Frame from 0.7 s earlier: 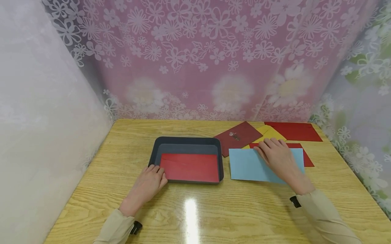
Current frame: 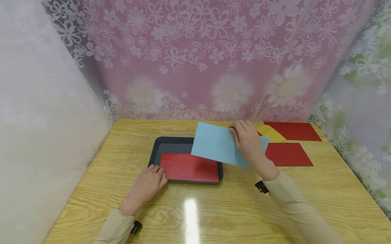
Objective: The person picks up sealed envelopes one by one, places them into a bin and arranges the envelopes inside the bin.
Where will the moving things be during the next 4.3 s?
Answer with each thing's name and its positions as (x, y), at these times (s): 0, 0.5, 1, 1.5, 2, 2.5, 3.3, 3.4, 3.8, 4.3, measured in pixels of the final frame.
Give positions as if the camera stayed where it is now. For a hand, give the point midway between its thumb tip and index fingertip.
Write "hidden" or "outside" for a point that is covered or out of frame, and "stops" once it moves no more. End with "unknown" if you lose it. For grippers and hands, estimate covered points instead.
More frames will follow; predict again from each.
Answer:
light blue envelope: (230, 146) (195, 147) (190, 163) stops
red envelope: (281, 155) (281, 155) (281, 155) (281, 155) (281, 155) (281, 155) (279, 156) (278, 156) (277, 162) (275, 162)
right hand: (234, 129) (205, 132) (198, 149) (199, 153) (237, 135) (273, 135) (278, 149) (278, 150) (278, 157) (276, 151)

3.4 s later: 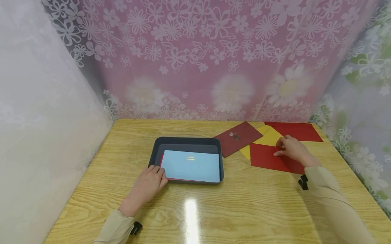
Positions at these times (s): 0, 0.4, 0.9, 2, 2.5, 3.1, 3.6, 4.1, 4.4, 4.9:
red envelope: (280, 158) (278, 164) (277, 163) (265, 144) (223, 143) (190, 156) (190, 165) stops
right hand: (279, 151) (279, 157) (277, 151) (261, 127) (224, 128) (198, 142) (198, 154) (218, 135) (235, 138) (244, 149)

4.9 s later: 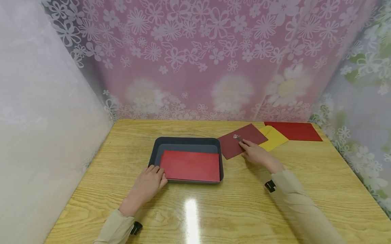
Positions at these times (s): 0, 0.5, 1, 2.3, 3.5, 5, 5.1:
maroon envelope with emblem: (243, 141) (251, 155) (255, 161) (256, 168) (256, 141) (191, 164) (191, 165)
right hand: (244, 148) (250, 160) (252, 169) (259, 158) (259, 122) (202, 155) (202, 155)

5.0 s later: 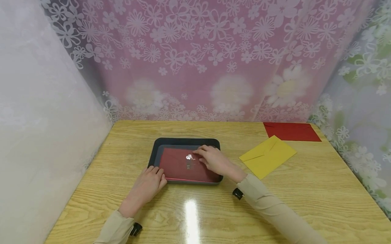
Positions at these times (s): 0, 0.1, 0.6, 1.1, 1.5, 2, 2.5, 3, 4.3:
yellow envelope: (268, 157) (268, 157) (268, 157) (268, 156) (267, 157) (266, 161) (267, 164) (266, 165) (237, 142)
right hand: (201, 155) (201, 156) (238, 138) (265, 145) (266, 150) (268, 154) (267, 157) (264, 155) (238, 127)

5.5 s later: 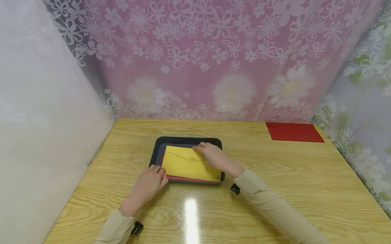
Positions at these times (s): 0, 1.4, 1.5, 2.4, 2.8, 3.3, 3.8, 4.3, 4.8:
red envelope: (294, 132) (295, 132) (295, 133) (289, 145) (284, 152) (274, 160) (265, 167) stops
right hand: (202, 151) (276, 139) (276, 139) (266, 150) (258, 157) (247, 165) (240, 175) (259, 157) (267, 163)

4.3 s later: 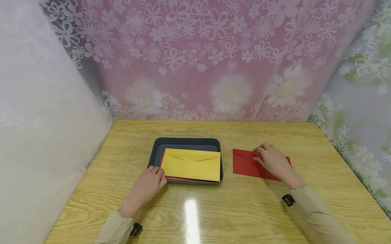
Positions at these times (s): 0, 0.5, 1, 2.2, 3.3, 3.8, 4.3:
red envelope: (263, 165) (262, 168) (260, 164) (225, 141) (190, 164) (189, 166) (189, 168)
left hand: (166, 178) (166, 178) (166, 178) (166, 178) (166, 178) (165, 177) (169, 167)
right hand: (257, 156) (265, 162) (261, 155) (229, 126) (199, 155) (201, 158) (202, 155)

